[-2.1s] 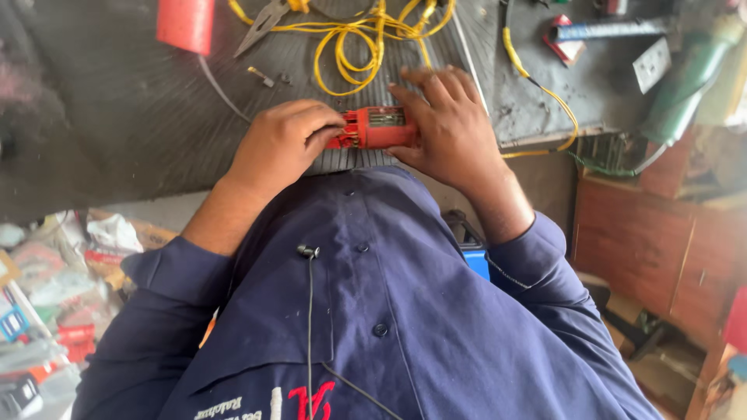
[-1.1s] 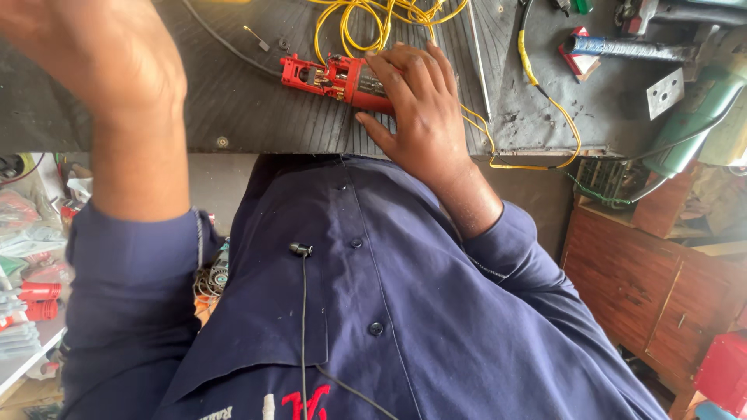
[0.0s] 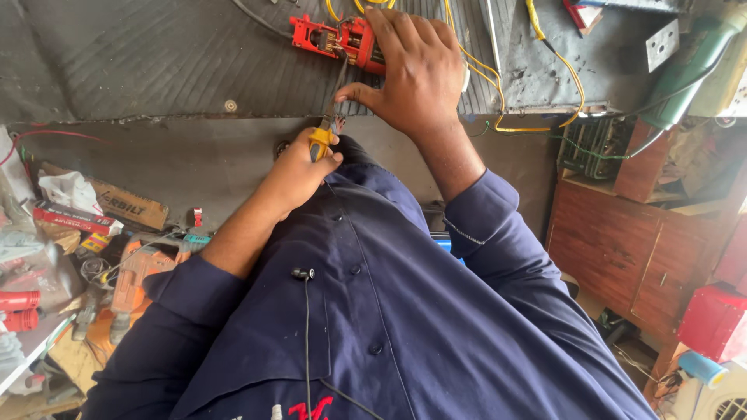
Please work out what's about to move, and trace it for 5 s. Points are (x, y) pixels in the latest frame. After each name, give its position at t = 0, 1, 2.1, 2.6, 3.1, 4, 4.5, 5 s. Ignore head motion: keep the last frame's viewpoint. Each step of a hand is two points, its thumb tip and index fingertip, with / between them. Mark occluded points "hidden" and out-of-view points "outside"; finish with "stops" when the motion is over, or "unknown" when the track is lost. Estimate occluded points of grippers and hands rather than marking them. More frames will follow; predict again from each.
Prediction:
red angle grinder: (376, 49) (382, 38) (431, 7) (443, 5) (427, 14) (425, 22) (405, 10) (395, 4)
yellow-handled long-nose pliers: (324, 133) (317, 92) (207, 46) stops
left hand: (339, 157)/(335, 142) (333, 121)/(368, 109) outside (395, 33)/outside (384, 37)/outside (393, 25)/(394, 10) (381, 42)/(386, 8) (356, 40)/outside
right hand: (333, 100)/(373, 6) (389, 80)/(400, 25) (420, 39)/outside unknown

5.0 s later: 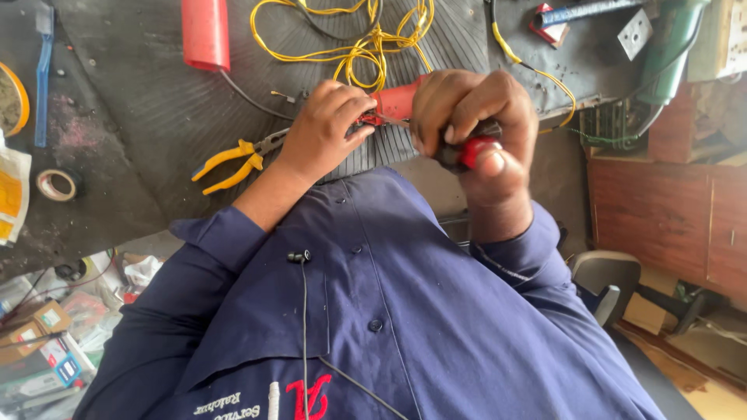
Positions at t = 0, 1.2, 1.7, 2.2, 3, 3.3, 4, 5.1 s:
red angle grinder: (392, 105) (385, 106) (409, 112) (415, 103) (412, 84) (411, 85) hidden (408, 107)
screwdriver with cloth-wrapped red handle: (458, 142) (444, 139) (476, 131) (474, 139) hidden hidden hidden hidden
left hand: (368, 134)/(370, 107) (371, 128)/(366, 88) (370, 125)/(367, 101) (375, 121)/(379, 84) (377, 111)/(378, 78) (385, 110)/(377, 76) (378, 117)/(374, 100) (380, 124)/(379, 105)
right hand: (489, 156)/(460, 130) (496, 149)/(448, 119) (509, 139)/(446, 139) (506, 112)/(452, 130) (467, 107)/(431, 116) (468, 101)/(437, 121) (495, 110)/(469, 124) (481, 124)/(452, 133)

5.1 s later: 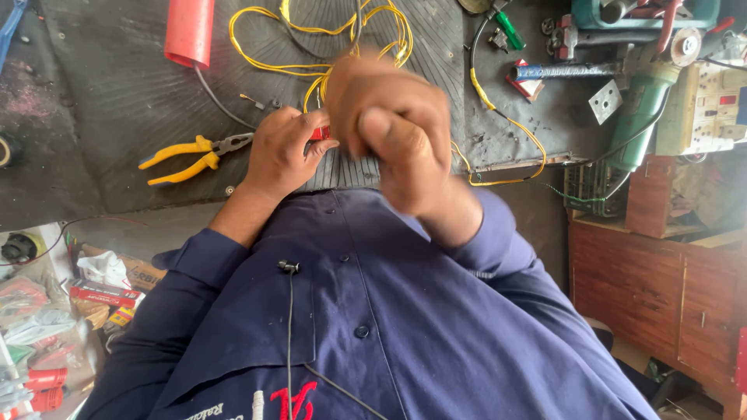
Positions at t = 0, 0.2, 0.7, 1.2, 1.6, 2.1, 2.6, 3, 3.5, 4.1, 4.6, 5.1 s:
red angle grinder: (356, 126) (355, 128) (362, 129) (364, 133) (378, 125) (368, 126) (373, 122) (383, 121) (384, 121) (379, 122) (369, 126) (368, 125)
screwdriver with cloth-wrapped red handle: hidden (345, 145) (342, 148) (326, 166) (342, 161) (342, 174) (343, 185) (342, 168) (363, 151) (379, 153) (321, 123) (221, 114)
left hand: (326, 139)/(324, 118) (324, 142)/(318, 127) (334, 148)/(327, 133) (344, 161)/(353, 136) (328, 151)/(344, 107) (363, 196)/(382, 160) (387, 210)/(395, 150) (349, 185)/(402, 132) (373, 177)/(425, 129) (358, 147)/(370, 124) (350, 141)/(342, 119) (304, 111)/(301, 105)
right hand: (345, 115)/(332, 130) (350, 123)/(337, 139) (342, 204)/(336, 168) (351, 199)/(302, 174) (313, 196)/(337, 118) (328, 154)/(319, 131) (344, 151)/(338, 131) (341, 139)/(331, 120) (343, 147)/(343, 117) (347, 145)/(338, 136) (344, 144)/(348, 126) (339, 136)/(345, 125)

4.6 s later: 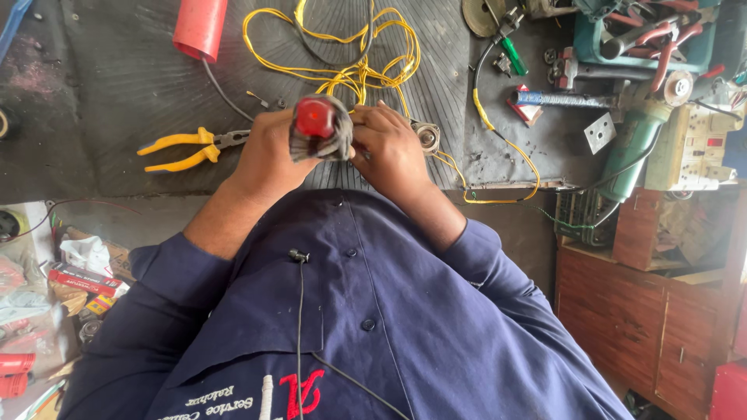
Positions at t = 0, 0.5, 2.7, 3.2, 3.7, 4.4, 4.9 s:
screwdriver with cloth-wrapped red handle: (321, 128) (223, 109) (138, 71) stops
left hand: (347, 148)/(341, 127) (306, 115)/(303, 109) unknown
right hand: (341, 151)/(347, 134) (338, 143)/(344, 133) (391, 97)/(410, 72) (337, 185)/(346, 163) (369, 141)/(372, 101) (367, 148)/(371, 111) (365, 142)/(368, 104)

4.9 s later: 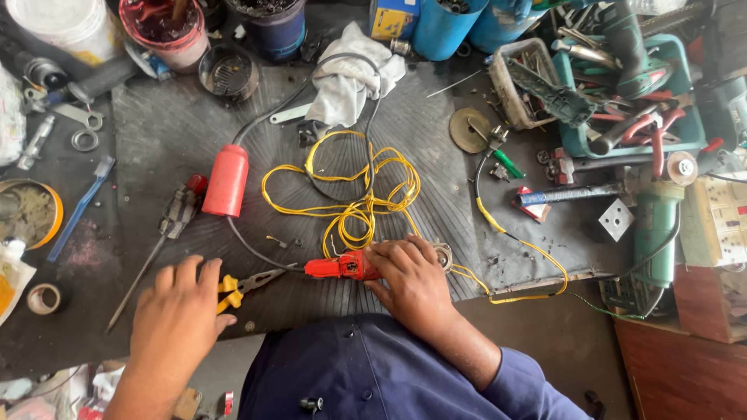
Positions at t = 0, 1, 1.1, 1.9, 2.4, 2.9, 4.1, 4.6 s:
yellow-handled long-nose pliers: (232, 291) (307, 270) (318, 270) (311, 288) (270, 285) (162, 322) (148, 274) (148, 274)
small brass carbon brush holder: hidden hidden hidden hidden hidden hidden (275, 371) (236, 388)
left hand: (234, 316)/(216, 266) (331, 276)/(281, 259) (345, 273)/(301, 254) (362, 264)/(344, 254) (299, 257)/(259, 257) (213, 303)/(176, 277) (221, 358)/(237, 343) (204, 388)/(226, 375)
right hand: (368, 285)/(366, 250) (346, 294)/(365, 255) (349, 289)/(365, 254) (359, 282)/(363, 256) (348, 294)/(359, 250) (345, 300)/(343, 279) (266, 392)/(282, 356) (235, 410)/(247, 386)

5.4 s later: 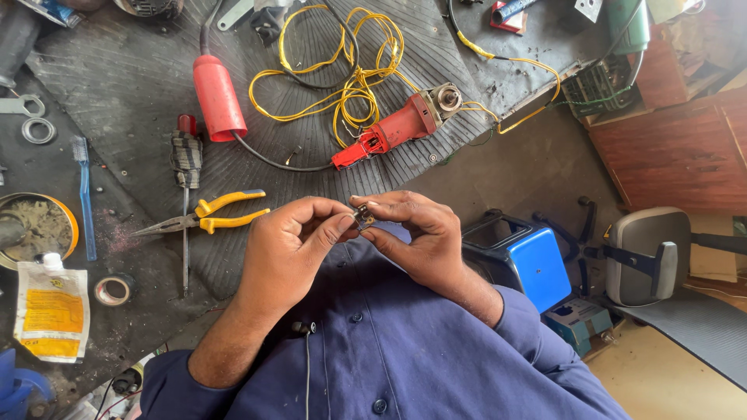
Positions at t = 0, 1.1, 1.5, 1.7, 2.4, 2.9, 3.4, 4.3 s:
small brass carbon brush holder: (363, 216) (375, 216) (393, 183) (411, 160) (437, 129) (433, 125) (440, 112) (432, 122)
left hand: (347, 219)/(350, 215) (360, 220)/(356, 210) (383, 187)/(382, 181) (397, 168)/(398, 160) (433, 139)/(425, 124) (432, 138)/(431, 114) (440, 135)/(436, 117) (435, 136)/(429, 125)
right hand: (367, 234)/(366, 206) (376, 230)/(378, 204) (400, 196)/(401, 170) (413, 177)/(416, 150) (439, 147)/(435, 120) (431, 145)/(426, 115) (440, 125)/(449, 102) (437, 139)/(429, 118)

